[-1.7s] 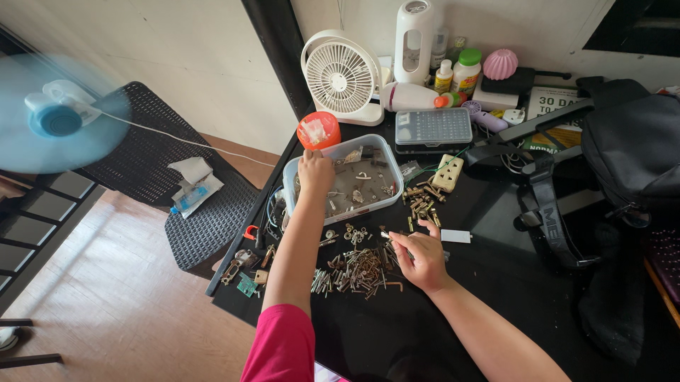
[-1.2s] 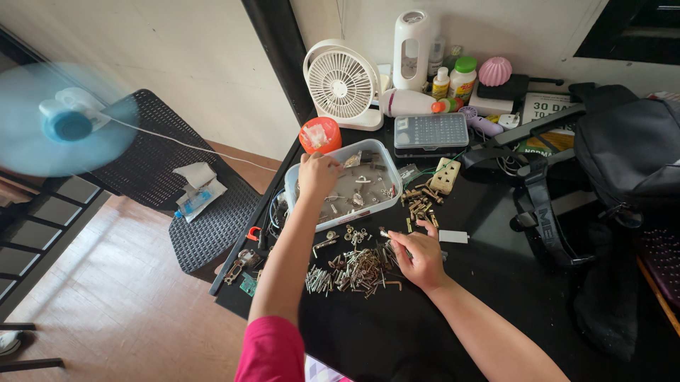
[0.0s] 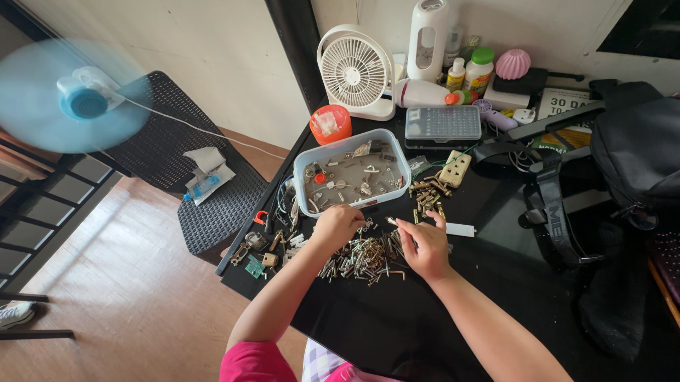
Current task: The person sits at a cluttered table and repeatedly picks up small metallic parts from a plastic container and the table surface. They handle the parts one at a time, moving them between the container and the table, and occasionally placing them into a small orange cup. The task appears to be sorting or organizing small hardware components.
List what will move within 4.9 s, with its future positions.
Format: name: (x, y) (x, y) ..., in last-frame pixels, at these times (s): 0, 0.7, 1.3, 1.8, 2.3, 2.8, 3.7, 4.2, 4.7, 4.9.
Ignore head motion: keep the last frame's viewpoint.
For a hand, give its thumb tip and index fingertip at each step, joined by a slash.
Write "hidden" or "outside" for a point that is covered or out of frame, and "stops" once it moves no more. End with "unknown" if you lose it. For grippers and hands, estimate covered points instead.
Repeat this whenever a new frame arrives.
small cream stick with a metal tip: (392, 221) (392, 221) (391, 222) (391, 221) (395, 218) (393, 219) (394, 219) (392, 219) (385, 225) (378, 235)
left hand: (364, 224)/(361, 220) (373, 224)/(371, 221) (366, 224)/(367, 222) (368, 199)/(362, 196) (340, 161)/(340, 158) (346, 158)/(338, 156) (340, 154)/(339, 153) (341, 151)/(338, 153) (372, 221)/(372, 217) (373, 229)/(374, 226)
right hand: (400, 228)/(397, 221) (399, 229)/(396, 222) (399, 230)/(397, 223) (400, 229)/(397, 222) (403, 226)/(399, 218) (402, 226)/(398, 219) (402, 226)/(398, 218) (402, 227)/(398, 219) (393, 234)/(389, 226) (387, 241)/(379, 236)

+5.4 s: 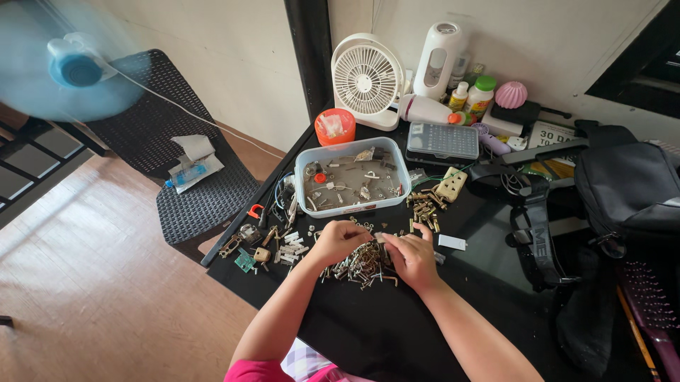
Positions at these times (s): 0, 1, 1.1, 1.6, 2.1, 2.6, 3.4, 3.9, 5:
small cream stick with a metal tip: (379, 238) (382, 234) (382, 233) (382, 232) (388, 226) (402, 221) (399, 223) (400, 221) (391, 224)
left hand: (368, 237)/(367, 235) (346, 231)/(344, 228) (346, 232)/(344, 231) (351, 236)/(348, 233) (371, 207)/(367, 202) (385, 177)/(384, 176) (386, 174)/(386, 175) (397, 178)/(397, 176) (365, 229)/(362, 227)
right hand: (387, 243)/(384, 235) (389, 241)/(387, 232) (390, 240)/(387, 232) (389, 240)/(386, 231) (396, 235)/(393, 228) (408, 230)/(405, 222) (405, 231)/(403, 224) (405, 231)/(402, 224) (399, 230)/(398, 224)

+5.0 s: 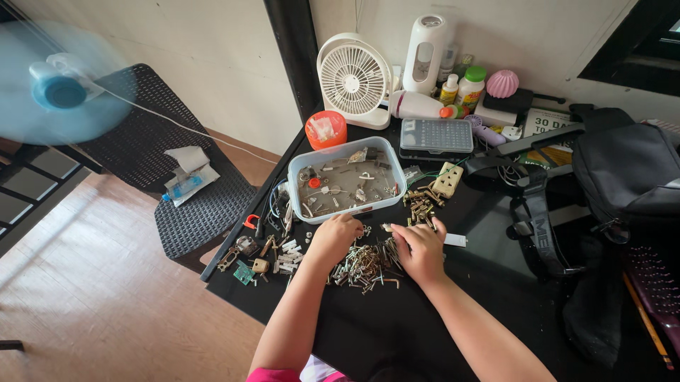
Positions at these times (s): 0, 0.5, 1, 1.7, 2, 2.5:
left hand: (361, 233)/(358, 231) (344, 234)/(346, 232) (346, 234)/(345, 234) (359, 229)/(355, 223) (365, 228)/(358, 221) (356, 218)/(349, 222)
right hand: (395, 233)/(394, 226) (399, 234)/(392, 224) (395, 233)/(394, 227) (397, 233)/(394, 224) (397, 236)/(396, 221) (391, 248)/(395, 221)

